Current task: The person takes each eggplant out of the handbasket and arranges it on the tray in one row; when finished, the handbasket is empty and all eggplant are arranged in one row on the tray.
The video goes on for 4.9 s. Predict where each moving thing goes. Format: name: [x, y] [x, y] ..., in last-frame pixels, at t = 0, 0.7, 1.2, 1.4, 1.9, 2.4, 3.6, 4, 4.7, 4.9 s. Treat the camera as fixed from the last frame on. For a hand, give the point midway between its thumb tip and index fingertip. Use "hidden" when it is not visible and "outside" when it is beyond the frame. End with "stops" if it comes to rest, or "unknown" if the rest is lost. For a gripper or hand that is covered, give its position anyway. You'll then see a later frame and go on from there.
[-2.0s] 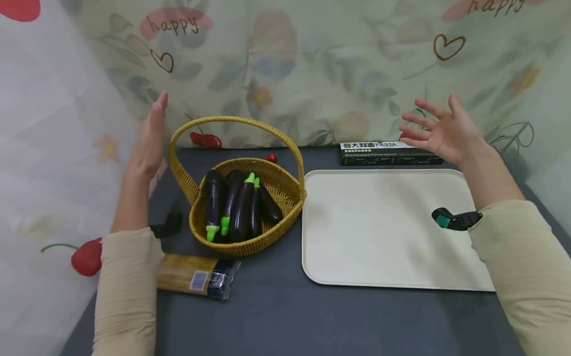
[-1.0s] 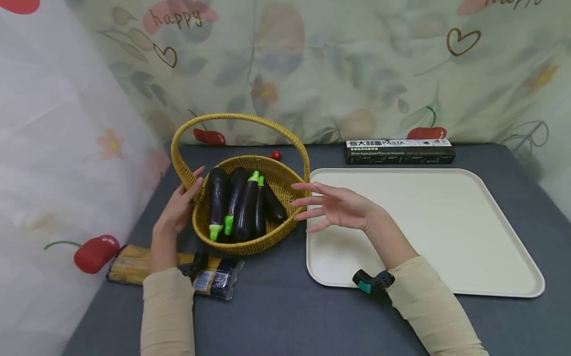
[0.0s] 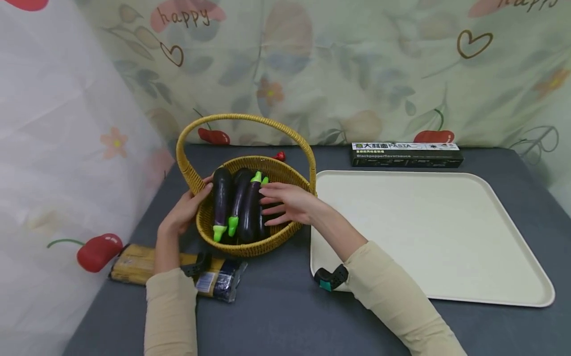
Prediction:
dark purple eggplant with green stem: [250, 209] [245, 206] [247, 203] [258, 201] [301, 213] [336, 197] [329, 214] [322, 213] stops
right hand: [262, 188] [249, 196] [249, 191] [260, 186] [302, 198] [338, 182] [330, 201] [326, 205] stops

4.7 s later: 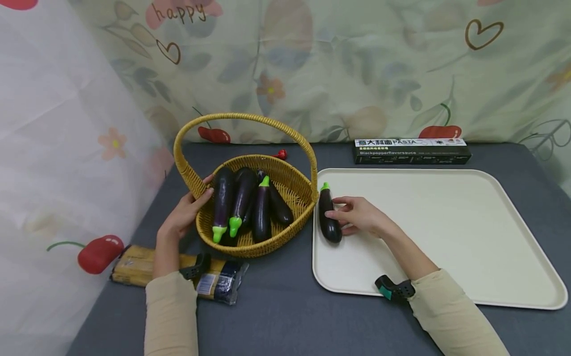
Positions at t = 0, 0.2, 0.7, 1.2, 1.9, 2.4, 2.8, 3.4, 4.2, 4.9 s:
dark purple eggplant with green stem: [222, 202] [222, 202] [222, 202] [222, 202] [222, 202] [222, 202] [222, 202] [221, 201] [231, 195] [268, 213]
right hand: [328, 206] [328, 206] [332, 202] [340, 186] [261, 185] [236, 171] [228, 175] [218, 182] [229, 173] [270, 191]

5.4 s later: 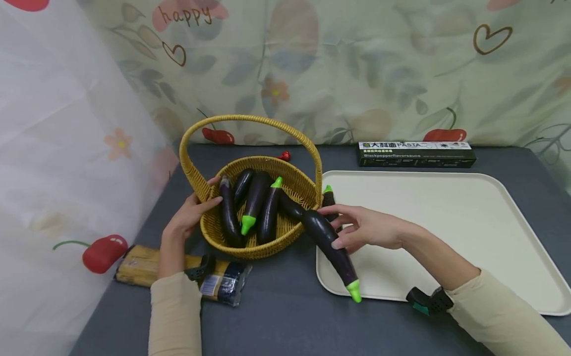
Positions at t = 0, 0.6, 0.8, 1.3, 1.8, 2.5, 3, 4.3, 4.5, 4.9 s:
dark purple eggplant with green stem: [332, 250] [359, 222] [355, 217] [345, 212] [344, 215] [344, 201] stops
right hand: [322, 224] [355, 203] [353, 197] [343, 194] [344, 195] [352, 183] [326, 192] [278, 185] [277, 178] [277, 176]

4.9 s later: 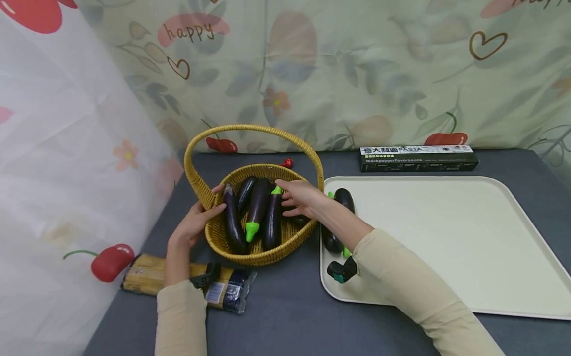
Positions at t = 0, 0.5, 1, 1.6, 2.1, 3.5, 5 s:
dark purple eggplant with green stem: [272, 219] [272, 217] [269, 217] [267, 216] [265, 216] [286, 223] [368, 224]
right hand: [280, 182] [275, 177] [267, 181] [263, 193] [262, 205] [279, 204] [365, 205]

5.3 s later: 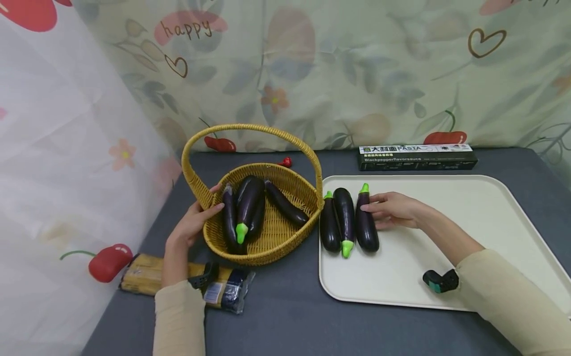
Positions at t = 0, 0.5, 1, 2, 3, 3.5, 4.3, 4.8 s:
right hand: [362, 203] [360, 204] [360, 206] [362, 206] [363, 205] [373, 187] [330, 203] [287, 208]

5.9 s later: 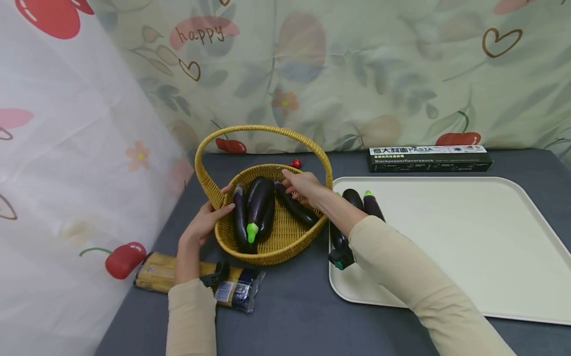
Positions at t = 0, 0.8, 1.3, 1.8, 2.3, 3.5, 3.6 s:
slender eggplant with purple stem: [294, 207] [285, 212] [282, 214] [280, 215] [279, 215] [277, 205] [277, 206]
right hand: [284, 178] [289, 181] [284, 193] [281, 194] [279, 193] [274, 177] [272, 177]

